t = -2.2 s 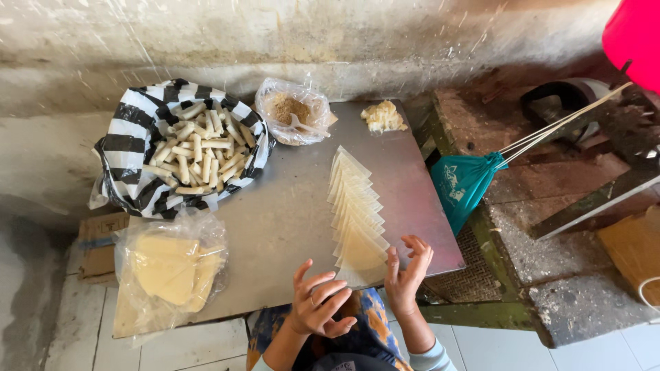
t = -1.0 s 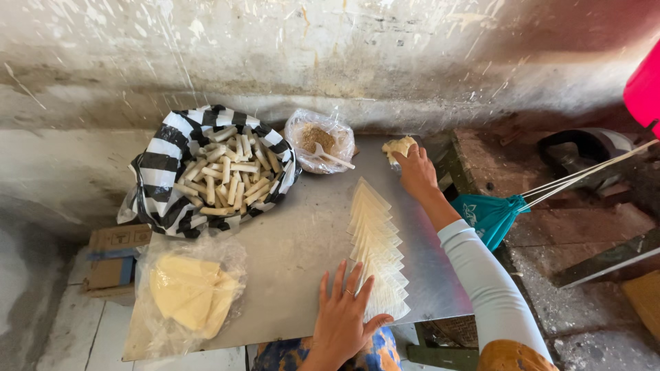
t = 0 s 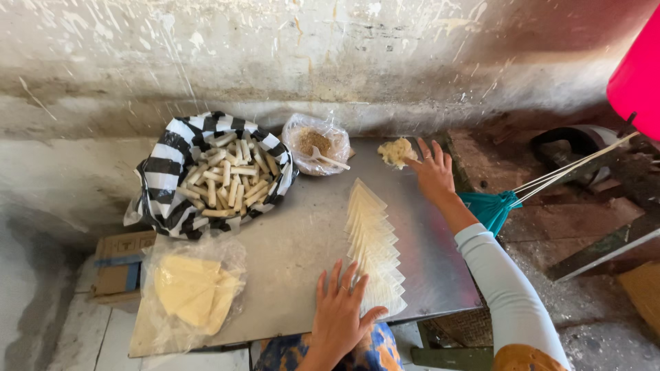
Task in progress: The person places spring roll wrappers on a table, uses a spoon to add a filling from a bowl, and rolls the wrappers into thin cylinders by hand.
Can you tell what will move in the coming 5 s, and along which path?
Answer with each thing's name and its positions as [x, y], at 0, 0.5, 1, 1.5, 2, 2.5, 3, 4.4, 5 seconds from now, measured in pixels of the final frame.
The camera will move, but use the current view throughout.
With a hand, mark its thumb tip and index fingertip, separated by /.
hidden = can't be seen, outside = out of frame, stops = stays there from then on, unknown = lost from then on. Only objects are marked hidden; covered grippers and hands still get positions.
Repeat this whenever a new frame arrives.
left hand: [386, 310]/[363, 277] [385, 305]/[361, 274] [374, 296]/[362, 270] [366, 293]/[360, 265] [368, 293]/[356, 264] stops
right hand: [424, 172]/[406, 160] [398, 162]/[384, 154] [406, 182]/[397, 169] [405, 270]/[379, 274] [389, 295]/[377, 270] [412, 307]/[382, 275] [398, 288]/[378, 264] [399, 255]/[365, 258] [398, 235]/[363, 231]

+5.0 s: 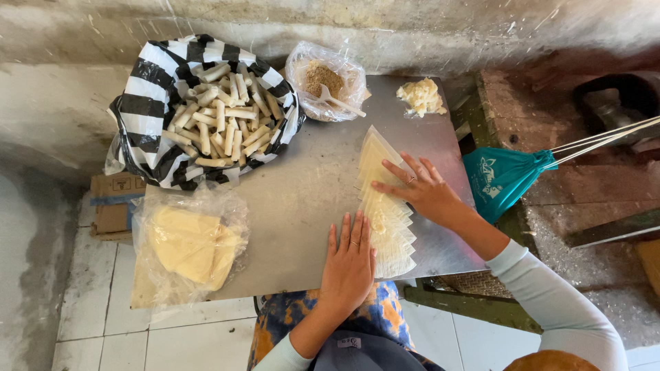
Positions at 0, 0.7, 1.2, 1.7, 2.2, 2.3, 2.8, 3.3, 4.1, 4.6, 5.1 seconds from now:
left hand: [374, 249]/[364, 218] [373, 250]/[363, 217] [375, 249]/[364, 216] [375, 248]/[364, 216] [374, 249]/[364, 217] [374, 249]/[364, 217] [375, 250]/[365, 217] [374, 250]/[365, 218] [366, 204]/[359, 173] [365, 195]/[358, 164] [368, 198]/[357, 165]
right hand: [411, 189]/[374, 184] [429, 145]/[413, 125] [434, 121]/[419, 96] [434, 126]/[422, 111] [436, 129]/[413, 114] [435, 127]/[413, 110] [430, 128]/[408, 110] [418, 183]/[394, 171] [412, 195]/[377, 184] [419, 185]/[382, 177] [413, 181]/[375, 183]

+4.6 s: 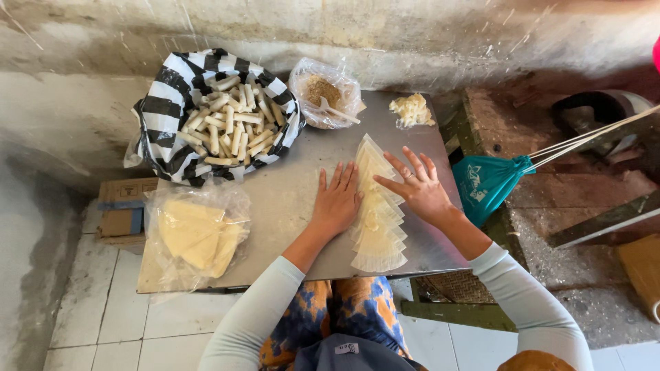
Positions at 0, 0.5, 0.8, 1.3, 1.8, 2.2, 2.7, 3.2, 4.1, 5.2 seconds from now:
right hand: [410, 185]/[376, 176] [405, 183]/[369, 183] [400, 162]/[365, 162] [399, 140]/[366, 132] [395, 147]/[362, 138] [398, 148]/[375, 138] [395, 151]/[373, 139] [396, 167]/[369, 155] [385, 175]/[360, 156] [394, 172]/[374, 154]

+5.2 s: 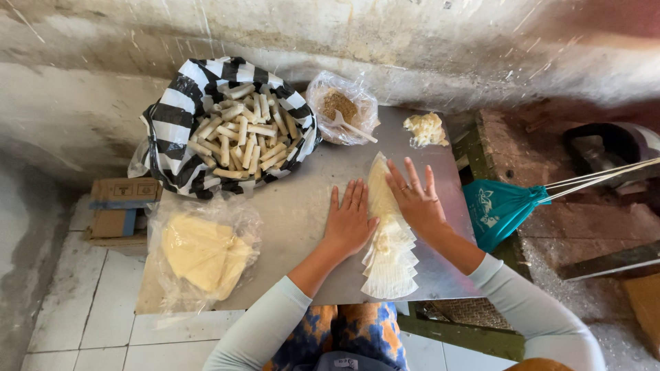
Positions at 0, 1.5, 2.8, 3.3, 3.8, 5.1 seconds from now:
right hand: [408, 194]/[388, 174] [414, 173]/[380, 156] [417, 177]/[397, 164] [425, 176]/[404, 168] [425, 149]/[409, 133] [426, 217]/[400, 200]

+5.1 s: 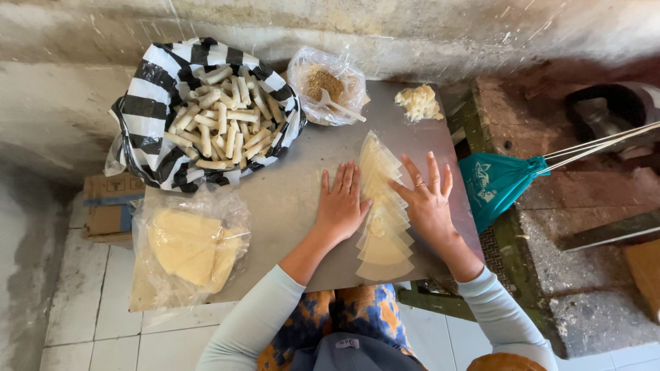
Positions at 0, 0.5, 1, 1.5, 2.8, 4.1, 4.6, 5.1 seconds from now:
left hand: [369, 201]/[354, 168] [368, 202]/[354, 168] [367, 202]/[353, 169] [368, 201]/[352, 169] [371, 246]/[359, 213] stops
right hand: [418, 197]/[391, 182] [411, 193]/[385, 169] [417, 218]/[382, 195] [416, 229]/[382, 205] [414, 224]/[377, 214] [412, 177]/[369, 173] [404, 138]/[369, 126] [414, 197]/[392, 191]

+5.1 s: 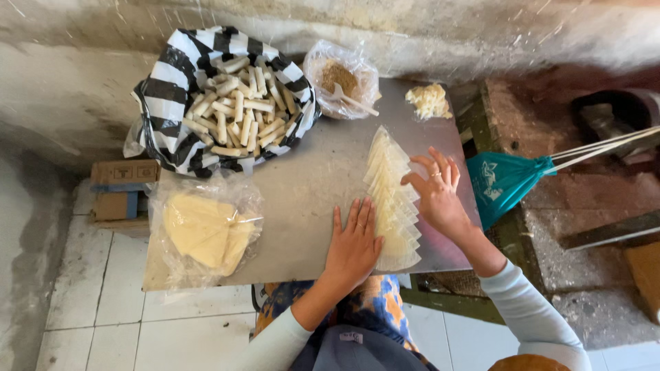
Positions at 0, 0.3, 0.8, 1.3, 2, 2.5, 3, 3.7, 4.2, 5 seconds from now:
right hand: [428, 191]/[406, 184] [421, 227]/[401, 222] [411, 250]/[396, 224] [436, 244]/[404, 230] [423, 191]/[392, 182] [423, 153]/[388, 146] [430, 183]/[410, 165] [448, 276]/[415, 246] [431, 280]/[397, 266] [421, 301]/[402, 263]

